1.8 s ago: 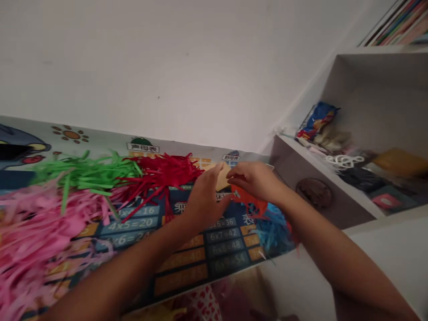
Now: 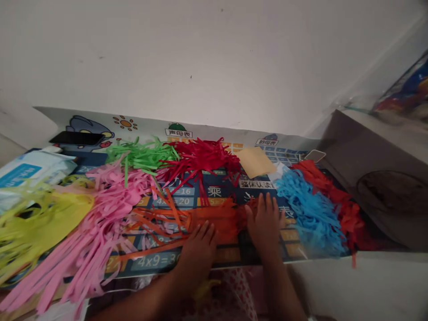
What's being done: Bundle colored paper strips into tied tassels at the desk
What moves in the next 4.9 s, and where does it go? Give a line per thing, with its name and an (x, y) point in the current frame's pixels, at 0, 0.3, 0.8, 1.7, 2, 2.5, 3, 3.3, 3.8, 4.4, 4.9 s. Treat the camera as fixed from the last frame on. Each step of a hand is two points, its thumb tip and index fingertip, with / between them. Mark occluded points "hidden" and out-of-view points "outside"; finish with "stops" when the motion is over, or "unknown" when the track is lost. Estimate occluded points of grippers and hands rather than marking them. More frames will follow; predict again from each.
orange fringed paper sheet: (214, 222) (212, 224) (210, 218) (211, 214) (209, 214) (208, 211) (208, 211) (209, 210) (210, 214) (211, 212) (212, 209)
left hand: (213, 245)/(218, 232) (204, 242)/(211, 236) (197, 214)/(194, 217) (206, 227)/(204, 222) (204, 220)/(203, 219) (197, 209)/(192, 218) (194, 210)/(196, 212) (201, 216)/(203, 214) (199, 216)/(202, 218) (198, 210)/(194, 215) (207, 213)/(210, 212)
right hand: (237, 210)/(245, 197) (229, 233)/(223, 231) (223, 210)/(227, 217) (226, 217)/(222, 217) (217, 218)/(214, 211) (218, 207)/(222, 210) (218, 207)/(222, 208) (220, 212)/(217, 213) (220, 214)/(220, 216) (223, 210)/(226, 212) (218, 210)/(219, 212)

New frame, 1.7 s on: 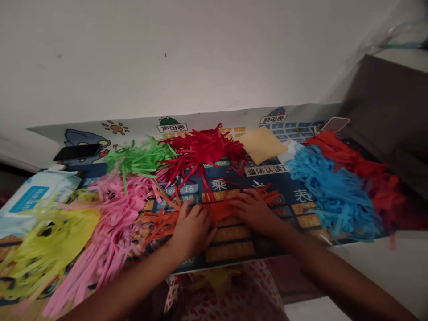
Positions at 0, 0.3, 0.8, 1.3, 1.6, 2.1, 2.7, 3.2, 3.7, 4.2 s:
left hand: (214, 224)/(212, 219) (211, 217)/(210, 216) (202, 207)/(199, 216) (200, 208)/(203, 209) (208, 213)/(209, 211) (205, 213)/(209, 215) (204, 207)/(200, 213) (213, 210)/(217, 208) (205, 208)/(207, 209) (209, 209)/(217, 208)
right hand: (234, 212)/(230, 212) (224, 214)/(221, 208) (225, 201)/(230, 204) (225, 201)/(230, 201) (227, 207)/(224, 207) (227, 208)/(228, 211) (231, 203)/(234, 205) (225, 205)/(227, 206) stops

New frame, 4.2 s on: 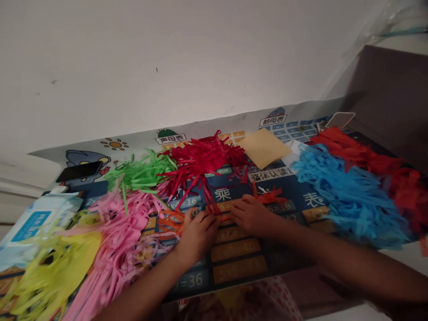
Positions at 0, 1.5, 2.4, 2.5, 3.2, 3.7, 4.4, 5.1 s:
orange fringed paper sheet: (224, 217) (231, 300) (221, 273) (221, 269) (213, 243) (224, 270) (226, 262) (225, 262)
left hand: (214, 223)/(222, 222) (226, 306)/(220, 303) (227, 285)/(234, 275) (223, 276)/(230, 271) (211, 241)/(214, 241) (224, 268)/(229, 270) (224, 265)/(227, 258) (223, 263)/(227, 262)
right hand: (232, 217)/(234, 218) (240, 306)/(238, 289) (229, 272)/(235, 278) (228, 252)/(229, 259) (227, 227)/(227, 229) (232, 260)/(232, 265) stops

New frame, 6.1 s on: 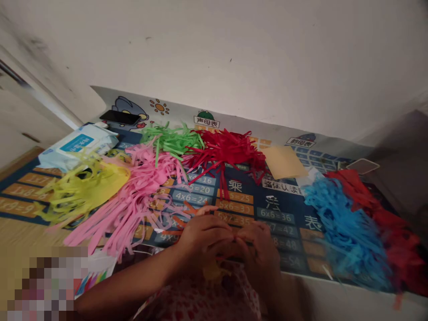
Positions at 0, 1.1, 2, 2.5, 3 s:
orange fringed paper sheet: (231, 237) (219, 292) (213, 297) (210, 298) outside
white string: hidden hidden outside outside (264, 308)
left hand: (231, 240)/(235, 241) (226, 282)/(226, 285) unknown
right hand: (240, 238)/(235, 242) (235, 283)/(231, 286) outside unknown

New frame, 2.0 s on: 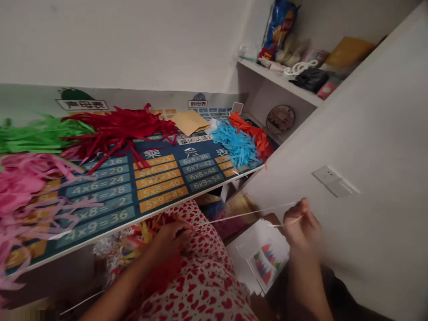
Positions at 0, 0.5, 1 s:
orange fringed paper sheet: (161, 247) (167, 255) (163, 249)
white string: (244, 214) (260, 214) (192, 213)
right hand: (304, 206)/(304, 205) (333, 193)/(335, 200) (200, 215)/(199, 225)

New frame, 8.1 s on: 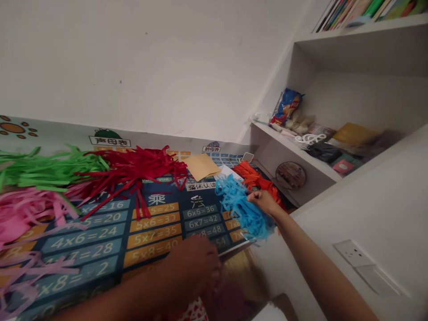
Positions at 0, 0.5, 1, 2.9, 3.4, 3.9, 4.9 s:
blue fringed paper sheet: (243, 205) (249, 210) (268, 172) (148, 236) (137, 249) (145, 246) (147, 244)
right hand: (248, 199)/(251, 202) (243, 198)/(248, 202) (293, 146)/(287, 147) (224, 207)/(219, 207) (157, 251)/(145, 258) (164, 243)/(162, 249) (162, 230)/(169, 232)

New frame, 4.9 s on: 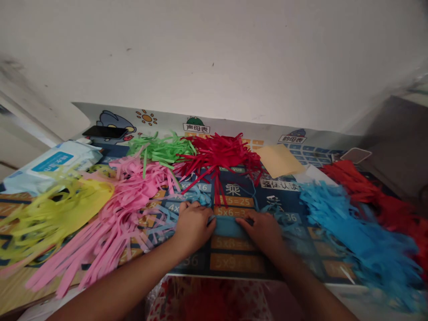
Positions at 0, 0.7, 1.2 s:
blue fringed paper sheet: (226, 226) (235, 220) (229, 222)
left hand: (214, 217)/(210, 221) (219, 231)/(221, 226) (218, 227)/(215, 228)
right hand: (237, 218)/(243, 222) (252, 220)/(249, 223) (243, 226)/(236, 221)

